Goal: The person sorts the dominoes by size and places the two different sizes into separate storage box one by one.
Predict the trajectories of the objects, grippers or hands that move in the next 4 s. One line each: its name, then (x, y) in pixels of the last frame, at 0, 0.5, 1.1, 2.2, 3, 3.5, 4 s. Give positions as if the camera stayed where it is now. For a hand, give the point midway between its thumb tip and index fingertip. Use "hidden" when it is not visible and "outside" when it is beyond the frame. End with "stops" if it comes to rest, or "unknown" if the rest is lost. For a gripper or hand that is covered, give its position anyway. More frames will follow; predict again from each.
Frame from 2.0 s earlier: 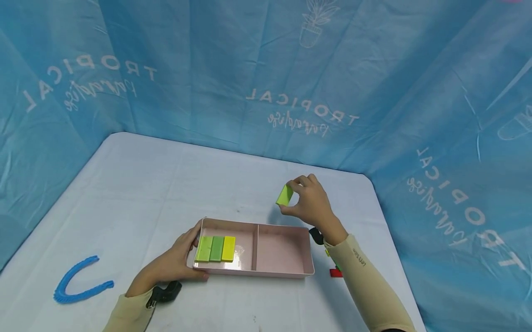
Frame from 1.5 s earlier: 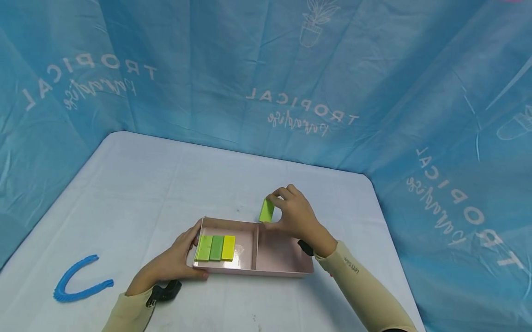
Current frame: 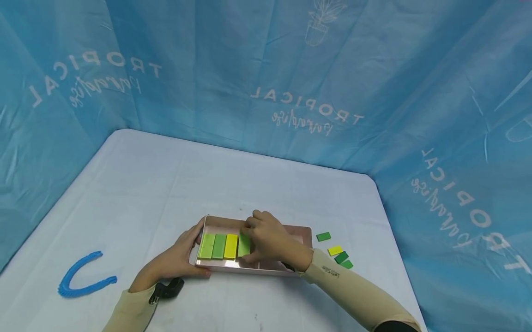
right hand: (243, 247) (241, 249) (240, 250) (255, 236) (307, 236) (330, 254) (346, 266)

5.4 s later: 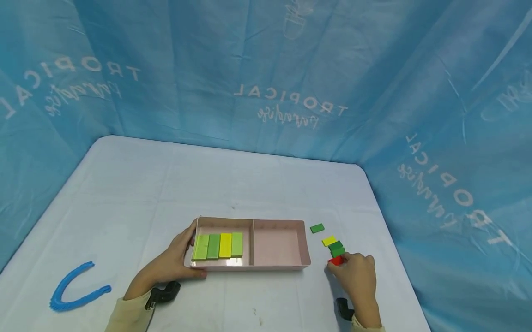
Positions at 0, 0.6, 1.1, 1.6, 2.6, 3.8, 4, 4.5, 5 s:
small red domino: (336, 261) (312, 239) (282, 241) (263, 246) (258, 248) stops
right hand: (337, 260) (312, 241) (283, 242) (264, 245) (257, 250) (290, 235) (300, 233) (314, 235) (330, 243)

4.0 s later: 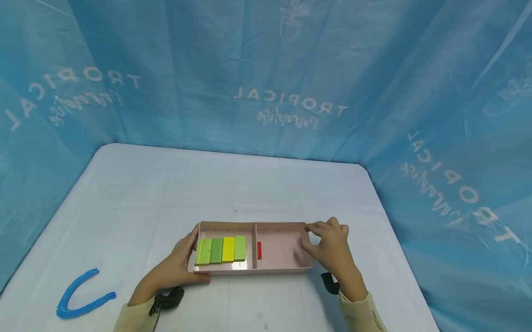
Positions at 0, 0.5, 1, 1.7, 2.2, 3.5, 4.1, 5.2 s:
small dark green domino: (338, 247) (338, 247) (338, 247) (341, 247) (343, 247) (287, 238) (271, 247) (265, 250)
right hand: (302, 235) (317, 236) (333, 244) (342, 244) (343, 245) (289, 238) (270, 248) (264, 254)

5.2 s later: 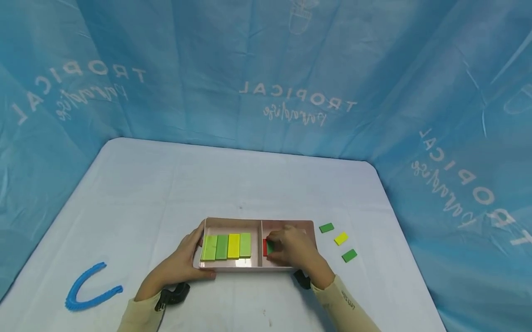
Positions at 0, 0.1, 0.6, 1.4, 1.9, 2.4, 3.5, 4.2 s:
small green domino: (349, 255) (349, 255) (349, 255) (349, 255) (349, 255) (350, 256) (314, 234) (284, 243)
right hand: (268, 251) (268, 251) (279, 245) (333, 235) (349, 249) (351, 257) (315, 236) (285, 243)

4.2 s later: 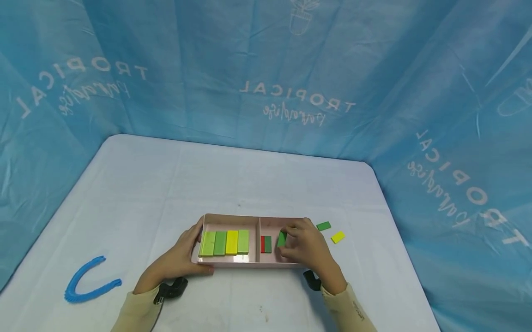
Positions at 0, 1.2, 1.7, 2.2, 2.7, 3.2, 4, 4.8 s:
right hand: (282, 240) (273, 246) (272, 246) (272, 247) (290, 232) (318, 226) (343, 236) (338, 236)

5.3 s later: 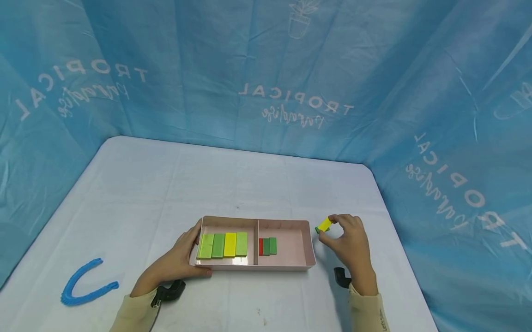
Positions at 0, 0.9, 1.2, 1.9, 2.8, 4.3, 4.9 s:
small yellow domino: (324, 224) (286, 241) (283, 243) stops
right hand: (326, 227) (287, 244) (283, 246) (282, 247) (278, 246) (324, 224) (324, 227)

